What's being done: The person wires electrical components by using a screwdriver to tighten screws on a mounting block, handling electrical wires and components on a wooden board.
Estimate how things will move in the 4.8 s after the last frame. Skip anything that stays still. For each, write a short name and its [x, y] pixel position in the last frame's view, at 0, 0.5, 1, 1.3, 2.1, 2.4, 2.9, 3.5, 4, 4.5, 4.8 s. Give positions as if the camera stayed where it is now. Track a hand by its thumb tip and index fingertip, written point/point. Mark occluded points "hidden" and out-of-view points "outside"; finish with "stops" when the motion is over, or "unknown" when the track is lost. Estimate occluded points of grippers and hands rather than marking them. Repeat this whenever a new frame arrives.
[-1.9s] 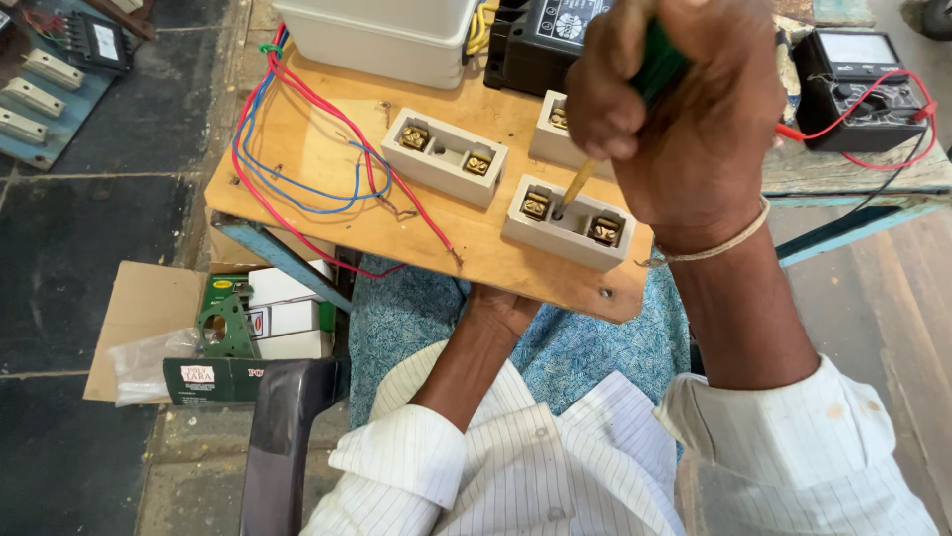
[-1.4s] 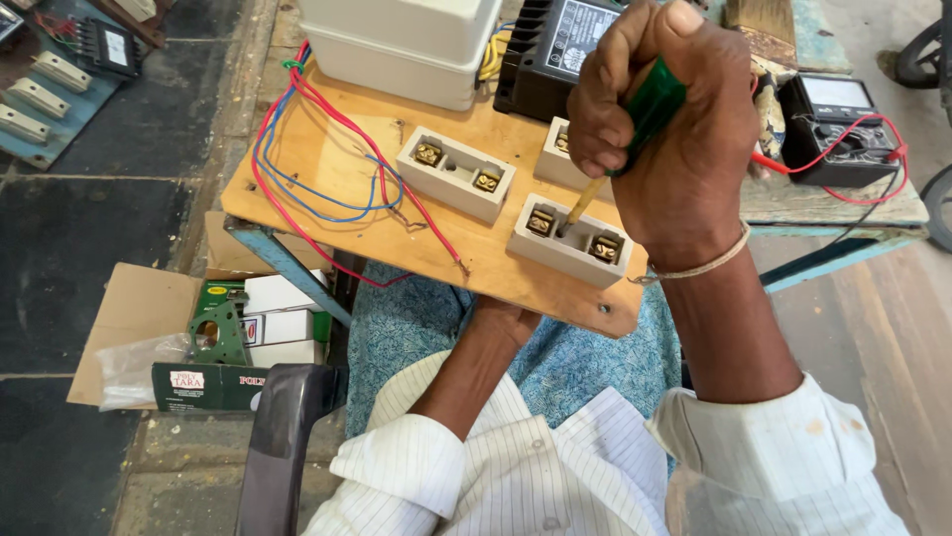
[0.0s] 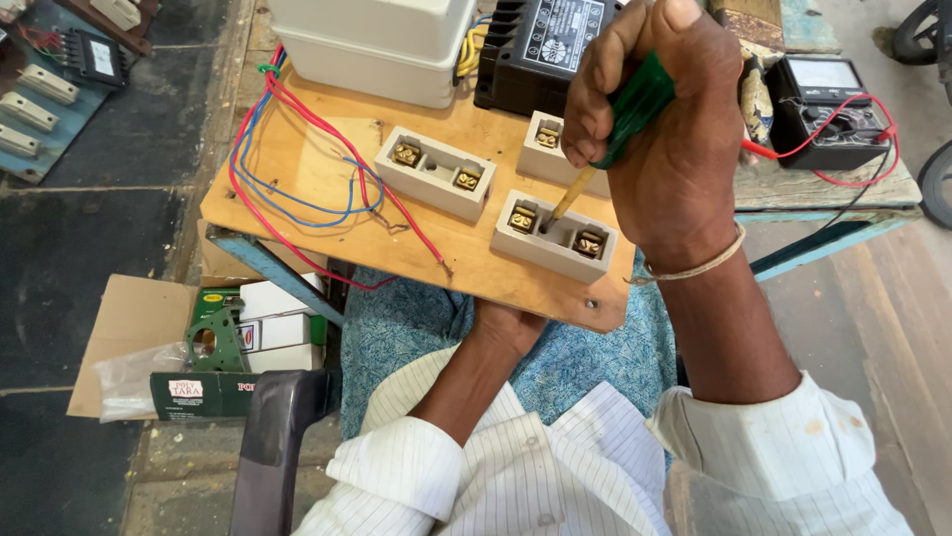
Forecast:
green-handled screwdriver: [610, 144] [611, 143] [612, 145] [615, 143] [662, 132] [579, 168] [567, 251] [569, 247] [563, 261] [576, 275] [578, 268]
white ceramic fuse holder: [553, 237] [553, 237] [553, 237] [553, 237] [553, 237] [553, 237] [542, 234] [539, 234] [535, 254] [548, 254] [551, 251]
wooden board with mounted electrical components: [431, 161] [428, 160] [430, 159] [428, 158] [441, 162] [433, 157] [434, 159] [440, 159] [438, 179] [447, 177] [446, 175]
right hand: [699, 14]/[619, 107] [704, 20]/[624, 112] [708, 26]/[624, 113] [717, 23]/[631, 114] outside/[698, 75] [531, 217]/[557, 162] [525, 273]/[553, 226] [529, 273]/[548, 221] [531, 293]/[551, 241] [547, 297]/[550, 230] [551, 287]/[554, 221]

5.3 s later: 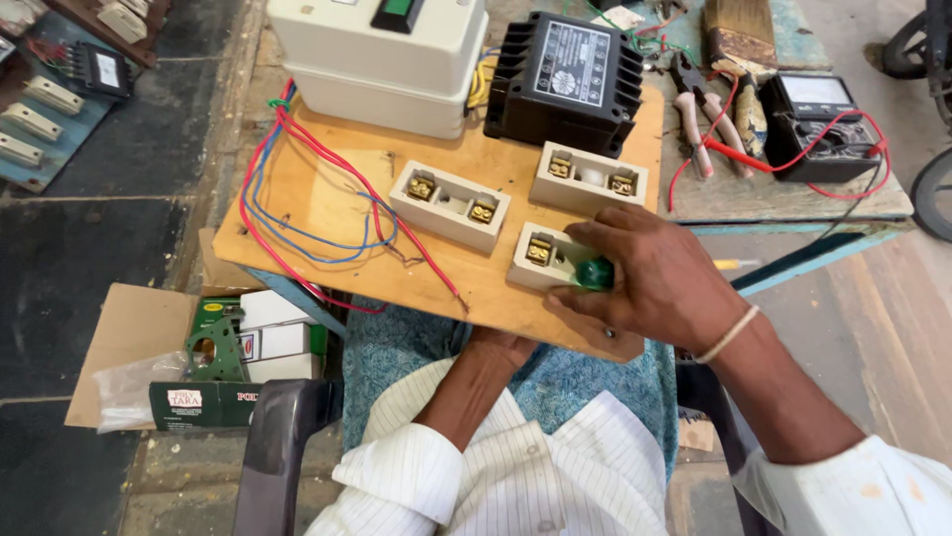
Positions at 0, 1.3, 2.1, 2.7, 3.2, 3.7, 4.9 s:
green-handled screwdriver: [602, 274] [615, 272] [606, 284] [607, 292] [617, 287] [623, 290] [643, 279]
left hand: [512, 263]/[540, 253] [516, 270]/[532, 257] [501, 267]/[530, 258] [513, 266]/[529, 252] [513, 266]/[534, 257] [507, 266]/[530, 259] [553, 288]/[562, 292]
right hand: [563, 301]/[574, 234] [566, 294]/[585, 227] [564, 307]/[577, 233] [575, 302]/[565, 251] [571, 297]/[604, 231] [571, 301]/[594, 202] [601, 304]/[618, 233]

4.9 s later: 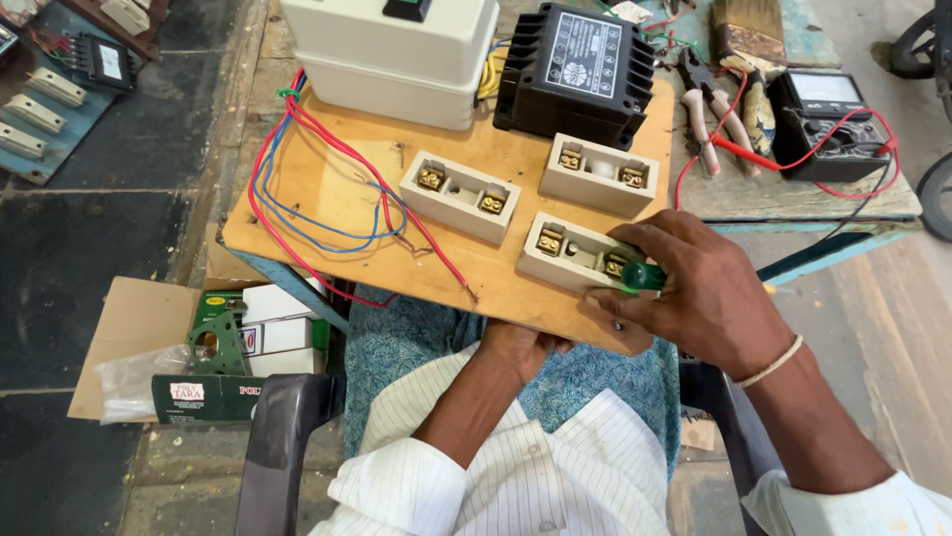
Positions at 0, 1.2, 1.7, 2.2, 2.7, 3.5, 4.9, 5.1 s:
green-handled screwdriver: [649, 277] [655, 286] [657, 288] [667, 288] [660, 295] [655, 293] [665, 266] [658, 298]
left hand: [558, 286]/[566, 291] [553, 287]/[558, 294] [550, 288]/[553, 288] [563, 322]/[574, 305] [563, 296]/[570, 297] stops
right hand: [607, 302]/[624, 231] [607, 302]/[636, 241] [618, 299]/[637, 240] [621, 304]/[648, 238] [612, 306]/[643, 241] [617, 306]/[639, 245] [616, 287]/[637, 237] [615, 305]/[642, 235]

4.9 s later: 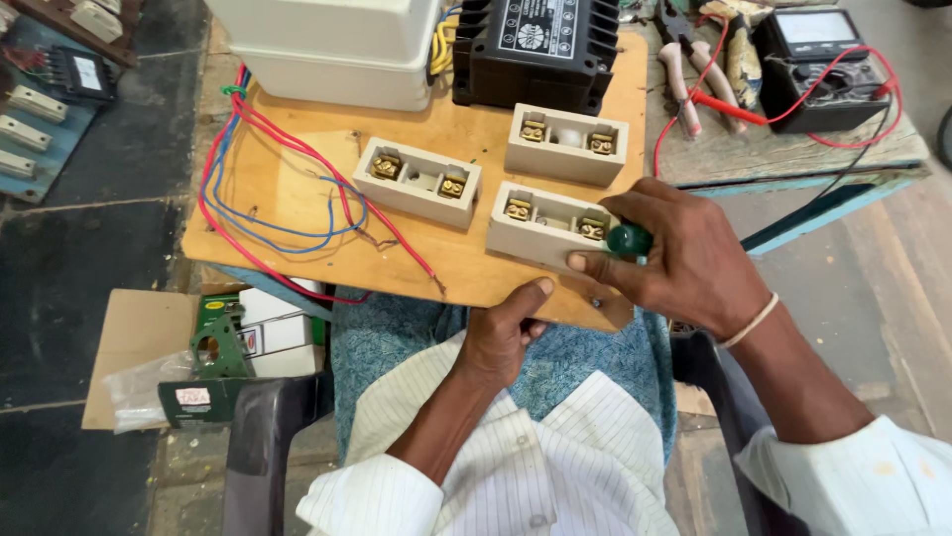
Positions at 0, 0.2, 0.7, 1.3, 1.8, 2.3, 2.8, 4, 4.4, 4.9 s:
green-handled screwdriver: [635, 241] [626, 276] [644, 247] [629, 263] [636, 255] [641, 242] [635, 264] [598, 282] [663, 226] [717, 218]
white ceramic fuse holder: [552, 229] [545, 240] [557, 228] [546, 230] [551, 225] [553, 220] [545, 229] [488, 233] [573, 206] [617, 189]
left hand: [545, 281]/[546, 289] [541, 284]/[549, 285] [547, 283]/[544, 281] [491, 286]/[505, 235] [504, 273]/[508, 232] [509, 277]/[516, 237] [507, 277]/[517, 244] [515, 279]/[515, 244] [502, 290]/[515, 256] [554, 361]/[575, 343]
right hand: [585, 266]/[606, 212] [583, 286]/[605, 211] [586, 266]/[611, 206] [580, 268]/[599, 200] [579, 263]/[602, 196] [582, 249]/[606, 189] [581, 262]/[600, 194] [555, 277]/[561, 187] [603, 224]/[639, 184] [656, 206]/[679, 176]

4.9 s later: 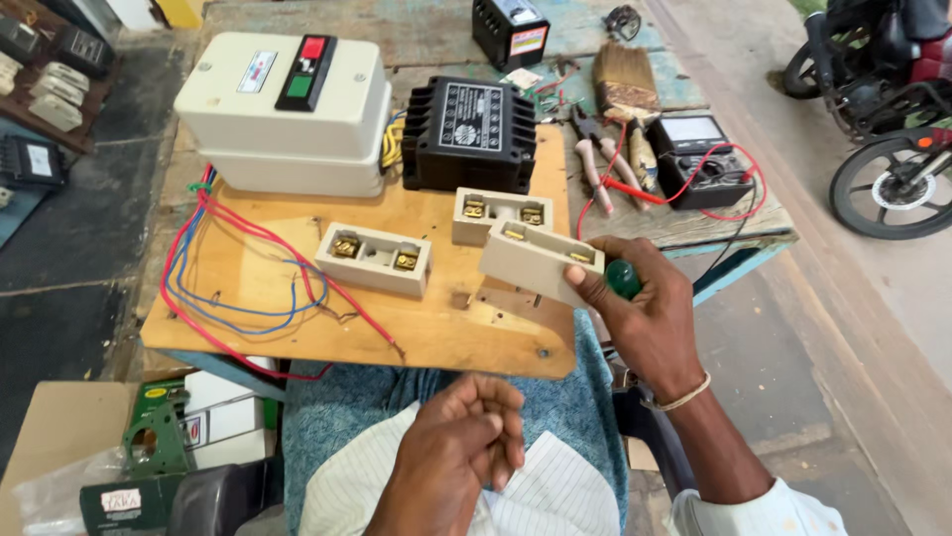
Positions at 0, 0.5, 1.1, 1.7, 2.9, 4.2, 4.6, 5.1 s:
green-handled screwdriver: [623, 283] [744, 230] [717, 215] [707, 214] [627, 225] [645, 87] [607, 44] [594, 39]
white ceramic fuse holder: [541, 262] [676, 160] [665, 144] [662, 139] [619, 143] [614, 86] [594, 40] [591, 35]
left hand: [498, 419]/[516, 401] [613, 95]/[606, 130] [628, 72]/[602, 105] [626, 61]/[617, 94] [608, 106]/[614, 122] [600, 93]/[595, 83] outside/[588, 39] outside/[574, 33]
right hand: [573, 275]/[591, 250] [729, 156]/[713, 185] [710, 138]/[698, 167] [714, 133]/[691, 163] [656, 138]/[619, 156] [618, 91]/[620, 114] [595, 52]/[622, 56] [579, 52]/[616, 37]

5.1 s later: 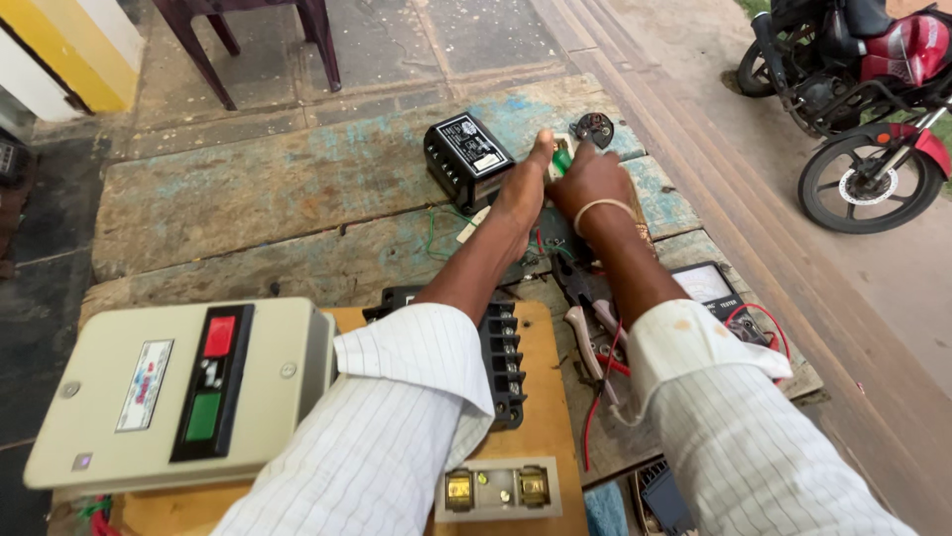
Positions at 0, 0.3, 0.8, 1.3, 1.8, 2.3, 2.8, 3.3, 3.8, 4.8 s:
green-handled screwdriver: [562, 161] [607, 136] [567, 375] [520, 402] [499, 439] [446, 535] outside outside [376, 535] outside
white ceramic fuse holder: [559, 158] [550, 173] [532, 205] stops
wooden board with mounted electrical components: [320, 499] [320, 499] [320, 499] [320, 499] [316, 510] [307, 523] outside [313, 516] [289, 470] [289, 466]
left hand: [544, 133]/[540, 156] [592, 129]/[607, 144] [430, 448]/[449, 391] [452, 495]/[450, 425] [434, 500]/[451, 447] outside/[459, 479] outside/[432, 473] outside/[438, 499] outside/[390, 496] outside/[388, 486]
right hand: [548, 177]/[586, 155] [583, 146]/[576, 144] [565, 288]/[543, 312] [588, 329]/[526, 365] [588, 379]/[492, 429] [485, 500]/[447, 504] [510, 509]/[449, 516] outside [403, 485]/[361, 495] [373, 480]/[366, 495]

